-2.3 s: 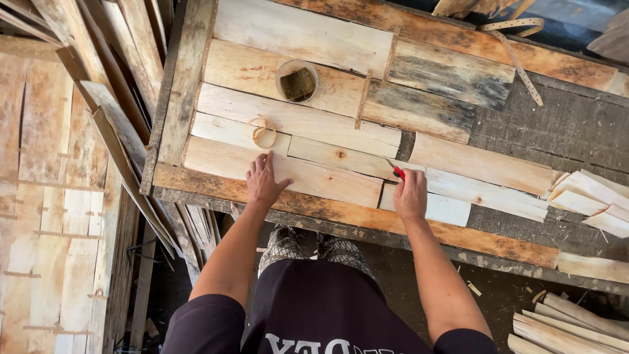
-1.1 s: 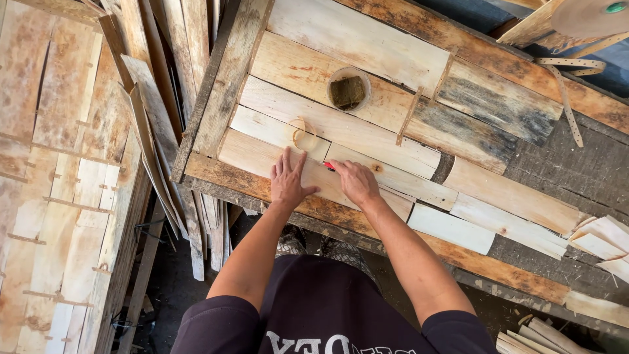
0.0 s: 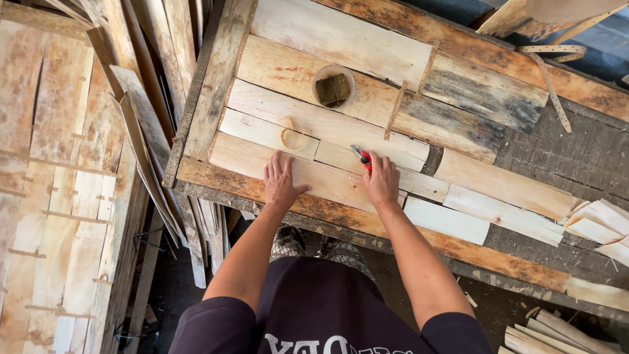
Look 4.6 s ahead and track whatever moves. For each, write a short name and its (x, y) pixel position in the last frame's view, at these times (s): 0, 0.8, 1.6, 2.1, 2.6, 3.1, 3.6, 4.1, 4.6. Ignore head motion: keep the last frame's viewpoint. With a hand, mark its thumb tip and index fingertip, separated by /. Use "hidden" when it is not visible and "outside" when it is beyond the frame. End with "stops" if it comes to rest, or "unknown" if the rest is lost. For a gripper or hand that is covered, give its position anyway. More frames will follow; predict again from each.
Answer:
thin wood veneer sliver: hidden hidden hidden (321, 172) (315, 170) (306, 173) (301, 169) (286, 158) (283, 160)
left hand: (312, 189)/(289, 156) (310, 189)/(290, 156) (309, 188)/(288, 159) (309, 189)/(286, 160) (310, 189)/(284, 158) (309, 190)/(283, 156) (280, 170)/(258, 148) (247, 152)/(229, 136) (246, 149)/(223, 132)
right hand: (366, 171)/(372, 155) (376, 188)/(387, 179) (382, 190)/(382, 188) (358, 190)/(359, 184) (358, 190)/(354, 186) (353, 194)/(354, 194) (310, 179)/(315, 172) (286, 161)/(291, 161) (284, 161)/(288, 162)

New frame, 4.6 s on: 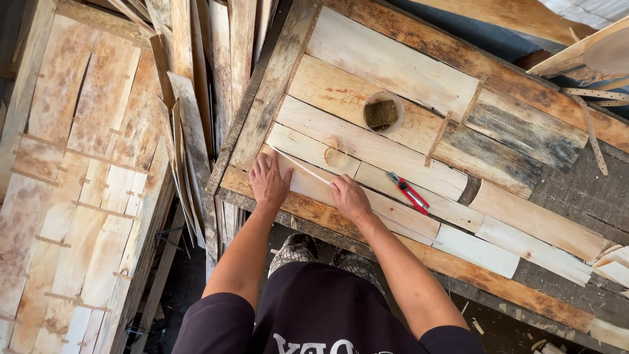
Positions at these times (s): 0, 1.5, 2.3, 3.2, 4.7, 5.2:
red utility knife: (409, 193) (409, 193) (405, 193) (396, 182) (385, 181) (387, 183)
thin wood veneer sliver: (326, 182) (370, 257) stops
left hand: (292, 169)/(272, 149) (327, 192)/(317, 175) (348, 212)/(340, 183) (344, 207)/(341, 185) (350, 200)/(366, 179) (362, 200)/(366, 177)
right hand: (331, 185)/(334, 186) (361, 249)/(360, 244) (409, 211)/(415, 199) (399, 195)/(407, 179) (403, 189)/(394, 165) (402, 188)/(395, 165)

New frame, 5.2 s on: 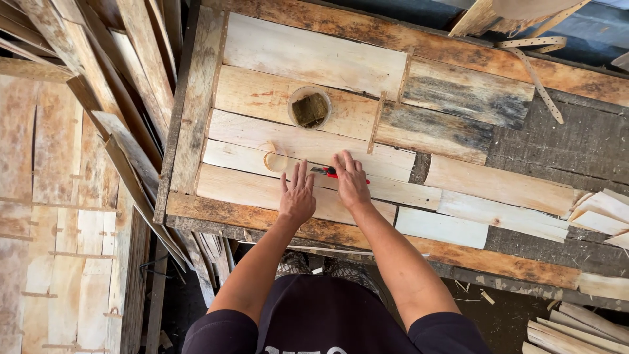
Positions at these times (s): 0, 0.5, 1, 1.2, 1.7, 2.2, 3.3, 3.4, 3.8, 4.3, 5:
red utility knife: (334, 173) (333, 172) (332, 173) (334, 169) (351, 185) (348, 181) (344, 194) (344, 194) (340, 190) (343, 188) (378, 172)
left hand: (309, 195)/(310, 172) (311, 192)/(316, 159) (309, 193)/(314, 166) (308, 192)/(315, 162) (316, 185)/(317, 159) stops
right hand: (346, 176)/(335, 154) (348, 178)/(335, 154) (343, 178)/(333, 156) (341, 174)/(335, 153) (343, 193)/(349, 175) (335, 193)/(345, 175) (339, 199)/(349, 189) (338, 200)/(346, 189) (341, 200)/(340, 185) (342, 198)/(344, 185) (375, 177)/(381, 166)

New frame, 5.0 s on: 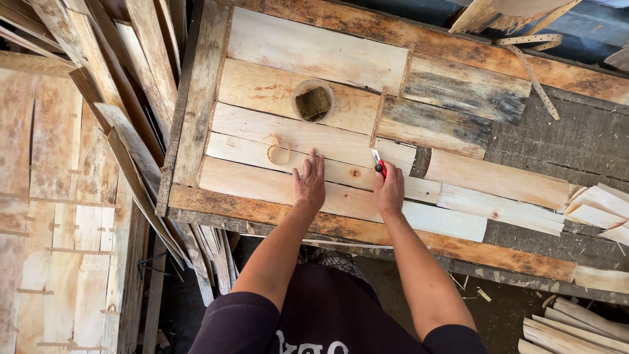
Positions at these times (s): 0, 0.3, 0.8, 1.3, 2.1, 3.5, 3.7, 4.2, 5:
clear plastic cup with sponge: (313, 100) (313, 100) (313, 100) (310, 107) (278, 85) stops
curled loop of brown paper tape: (278, 151) (278, 151) (278, 151) (272, 152) (285, 162) (287, 137) (287, 136) (283, 150) (255, 146)
left hand: (317, 182)/(319, 155) (314, 184)/(318, 155) (312, 177)/(315, 152) (289, 171)/(281, 160) (280, 164)/(275, 172) (273, 136)/(275, 131) (273, 134)/(271, 138) (274, 135)/(273, 139) (247, 127)/(239, 105)
right hand: (377, 173)/(383, 162) (373, 174)/(383, 157) (344, 176)/(344, 161) (321, 122)/(331, 112) (285, 163)/(283, 158) (286, 135)/(284, 136) (291, 131)/(289, 131) (276, 135)/(277, 133) (292, 128)/(289, 122)

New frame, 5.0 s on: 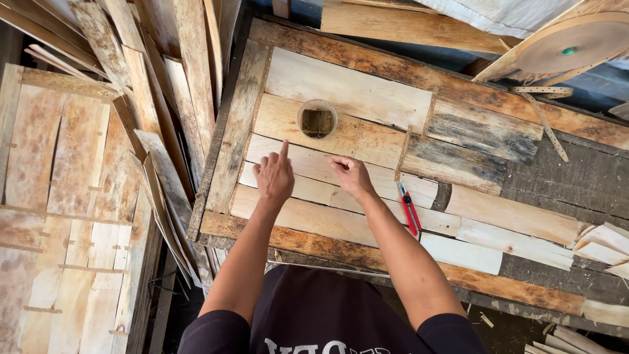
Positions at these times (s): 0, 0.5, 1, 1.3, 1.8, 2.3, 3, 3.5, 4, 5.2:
curled loop of brown paper tape: (293, 177) (276, 174) stops
short strip of brown paper tape: (340, 164) (333, 158) (325, 135) (323, 126) (320, 120) (317, 119) (320, 124) (314, 138) (317, 154) (341, 189)
left hand: (289, 160)/(283, 139) (328, 167)/(330, 172) (321, 144)/(326, 151) (312, 132)/(311, 132) (318, 132)/(311, 126) (314, 127)/(304, 122) (314, 131)/(306, 123) (313, 148)/(304, 140) (313, 165)/(308, 152) (327, 211)/(321, 202)
right hand: (332, 164)/(329, 157) (331, 146)/(335, 140) (332, 124)/(337, 123) (330, 112)/(334, 111) (328, 108)/(331, 108) (315, 126)/(336, 110) (313, 129)/(339, 112) (314, 124)/(339, 114) (341, 121)/(343, 120) (356, 188)/(359, 189)

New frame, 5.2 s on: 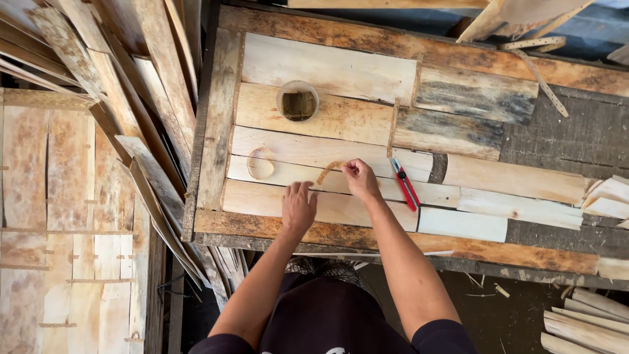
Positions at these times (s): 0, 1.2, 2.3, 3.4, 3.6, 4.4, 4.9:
short strip of brown paper tape: (328, 170) (329, 214) (331, 225) (329, 190) (330, 188) (333, 176) (334, 174)
left hand: (315, 193)/(309, 185) (316, 197)/(322, 162) (311, 196)/(330, 172) stops
right hand: (343, 167)/(346, 168) (338, 200)/(337, 203) (328, 215)/(329, 217) (333, 172)/(335, 172) (335, 169)/(337, 174) (338, 171)/(344, 166) (340, 166)/(350, 158)

